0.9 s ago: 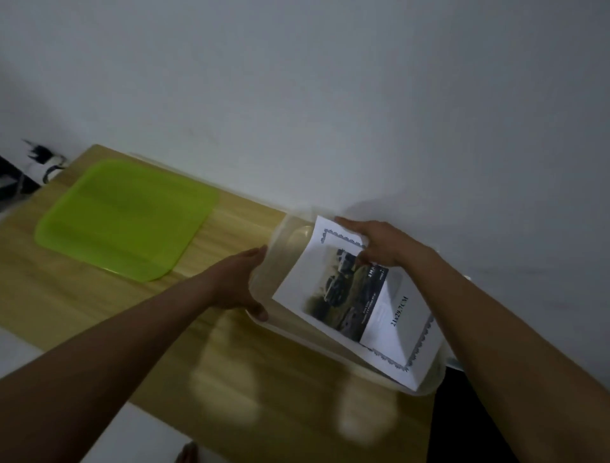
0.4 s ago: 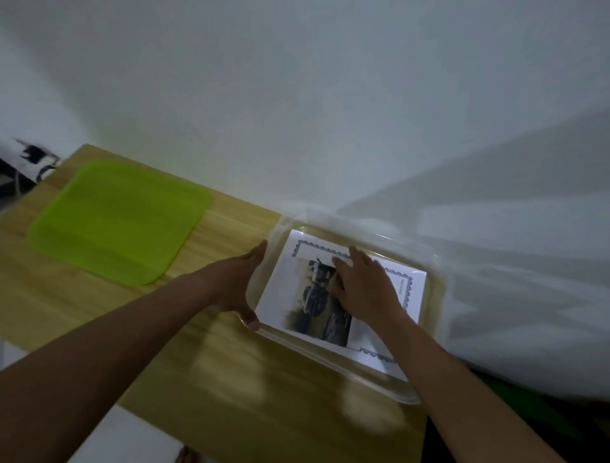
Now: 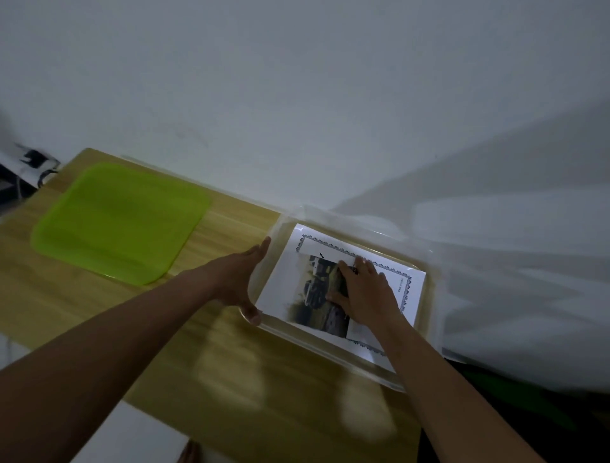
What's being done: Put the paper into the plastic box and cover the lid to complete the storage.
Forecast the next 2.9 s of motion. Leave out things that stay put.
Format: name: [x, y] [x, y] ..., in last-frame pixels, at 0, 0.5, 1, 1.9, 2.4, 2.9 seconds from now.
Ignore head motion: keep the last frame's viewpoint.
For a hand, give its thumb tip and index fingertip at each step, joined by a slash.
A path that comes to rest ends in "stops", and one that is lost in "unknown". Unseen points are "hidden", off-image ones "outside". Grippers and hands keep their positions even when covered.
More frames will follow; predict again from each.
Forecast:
green plastic lid: [122, 222] [122, 222] [122, 222] [95, 218] [176, 247] [326, 297]
left hand: [258, 325]/[270, 230] [210, 262]/[204, 216] [59, 219]/[62, 201] [9, 222]/[43, 181] [97, 234]/[116, 171] [257, 281]/[251, 234]
right hand: [329, 292]/[344, 259] [259, 254]/[280, 237] [134, 242]/[164, 230] [146, 250]/[185, 229] [239, 303]/[270, 263] [389, 334]/[430, 315]

